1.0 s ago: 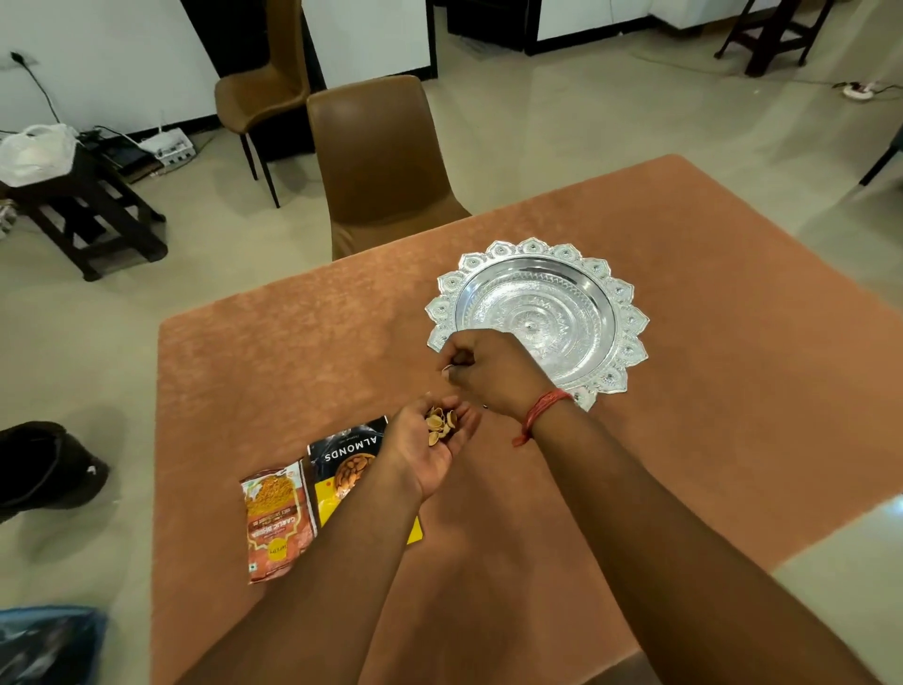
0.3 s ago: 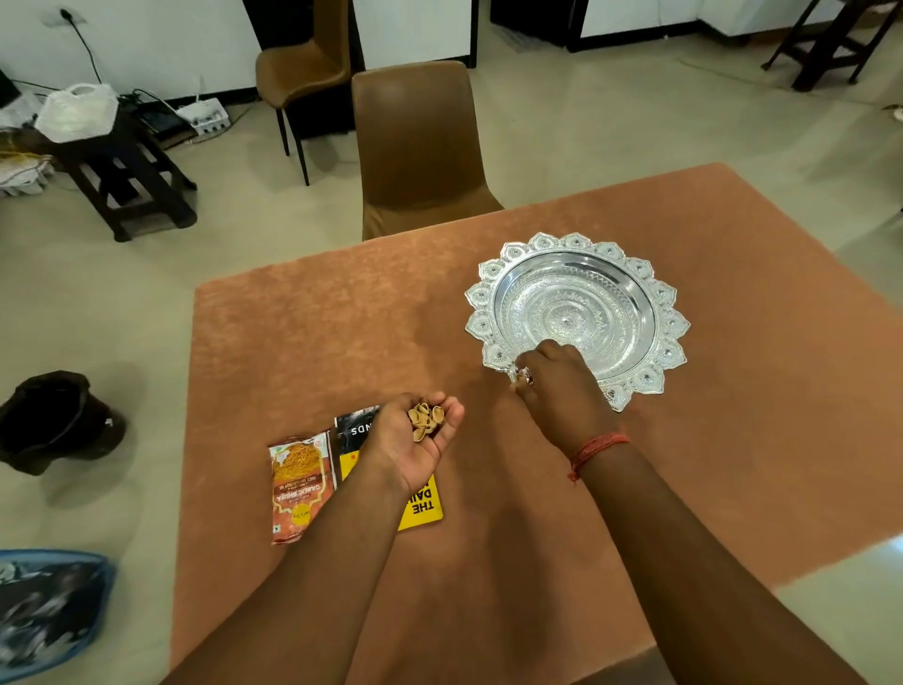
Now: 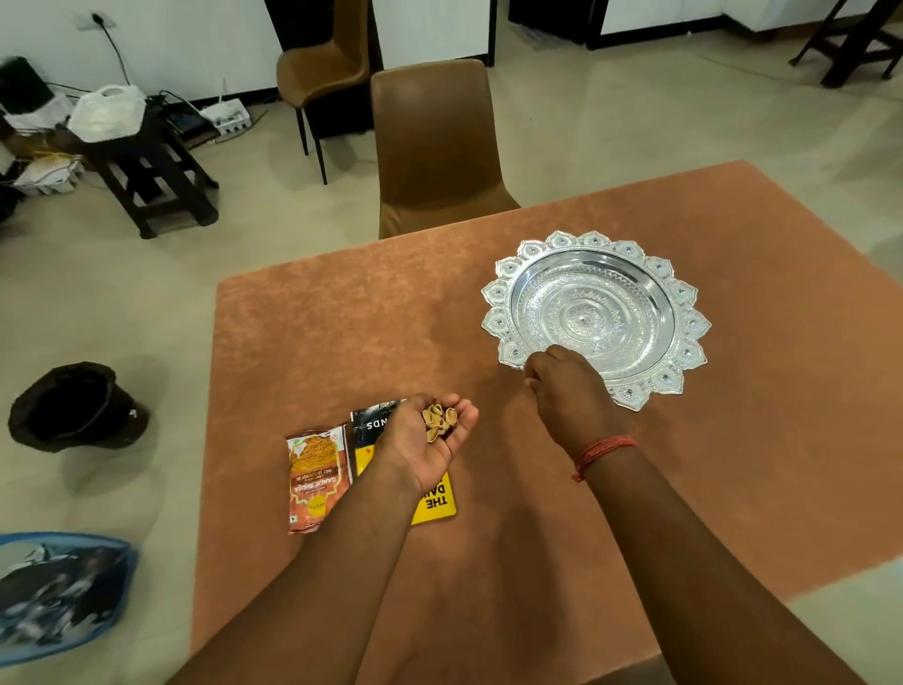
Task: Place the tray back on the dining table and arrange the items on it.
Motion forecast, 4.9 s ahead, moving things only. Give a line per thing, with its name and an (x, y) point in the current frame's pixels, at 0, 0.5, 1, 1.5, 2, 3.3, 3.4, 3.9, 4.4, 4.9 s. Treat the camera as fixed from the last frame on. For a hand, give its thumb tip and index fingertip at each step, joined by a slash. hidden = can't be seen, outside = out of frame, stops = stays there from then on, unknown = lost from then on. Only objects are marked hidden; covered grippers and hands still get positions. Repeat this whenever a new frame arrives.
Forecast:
handful of nut shells: (439, 419) (316, 478) (170, 549) outside outside (64, 406) (67, 404) (97, 415) stops
left hand: (437, 396)/(458, 402) (388, 434)/(390, 426) outside outside outside outside outside (16, 378)/(25, 372) outside outside
right hand: (539, 380)/(534, 383) (363, 446)/(356, 445) outside outside outside unknown

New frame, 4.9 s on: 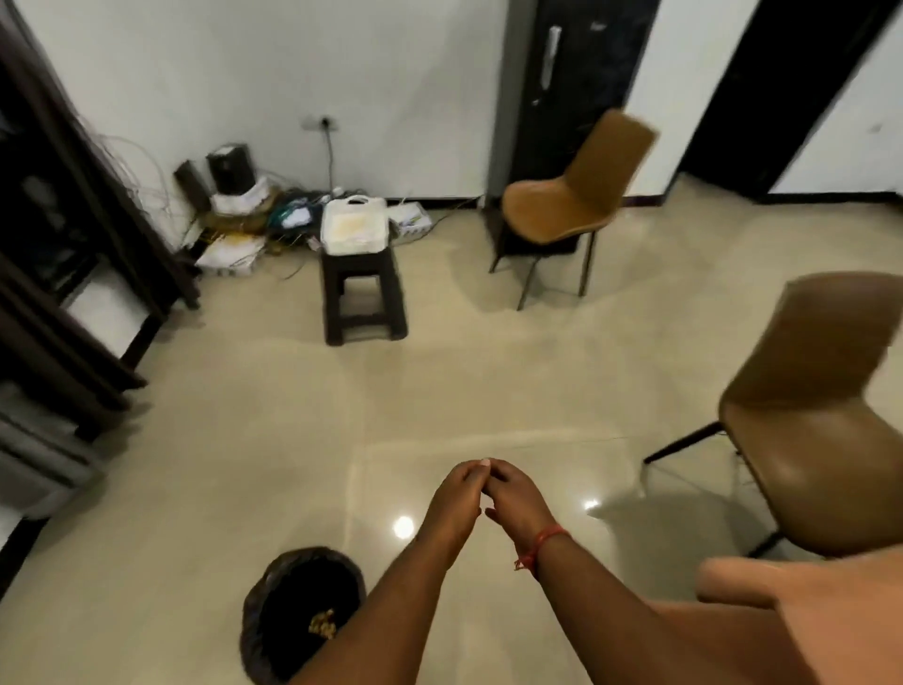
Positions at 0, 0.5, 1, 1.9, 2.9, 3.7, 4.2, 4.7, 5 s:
left hand: (488, 466)/(499, 469) outside outside unknown
right hand: (478, 480)/(460, 474) outside outside outside outside outside outside outside outside

